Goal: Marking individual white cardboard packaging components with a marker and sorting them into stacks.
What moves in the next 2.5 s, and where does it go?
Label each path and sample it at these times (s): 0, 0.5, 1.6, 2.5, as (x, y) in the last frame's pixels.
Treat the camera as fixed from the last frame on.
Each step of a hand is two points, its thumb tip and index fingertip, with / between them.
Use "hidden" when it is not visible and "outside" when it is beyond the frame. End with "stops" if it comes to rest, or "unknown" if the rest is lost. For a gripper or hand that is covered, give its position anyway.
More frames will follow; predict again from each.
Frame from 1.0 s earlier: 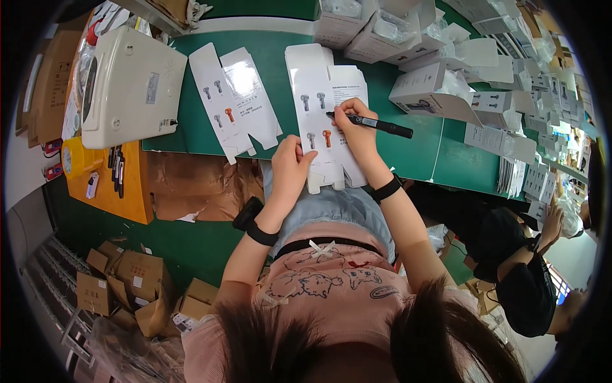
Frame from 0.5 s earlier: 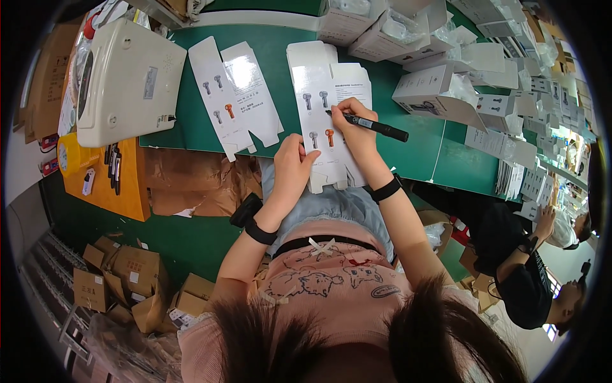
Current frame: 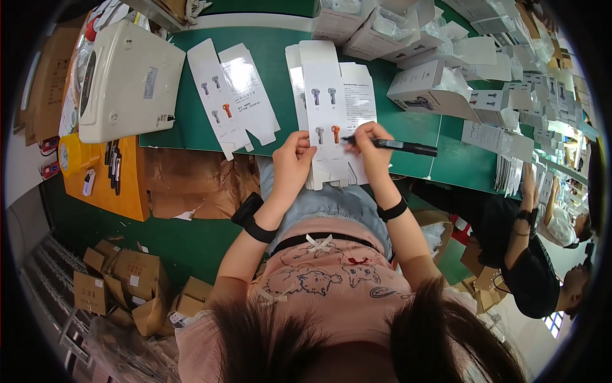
black marker pen: (394, 146) (367, 164) (370, 116) (395, 153)
flat white printed carton: (338, 111) (338, 111) (237, 100) (237, 100)
flat white printed carton: (299, 96) (299, 96) (299, 96) (337, 113)
left hand: (314, 148)/(308, 136) (313, 147)/(308, 135) (317, 159)/(300, 144) (315, 165)/(308, 144)
right hand: (356, 131)/(355, 136) (334, 152)/(336, 155) (331, 104)/(335, 108) (366, 130)/(366, 132)

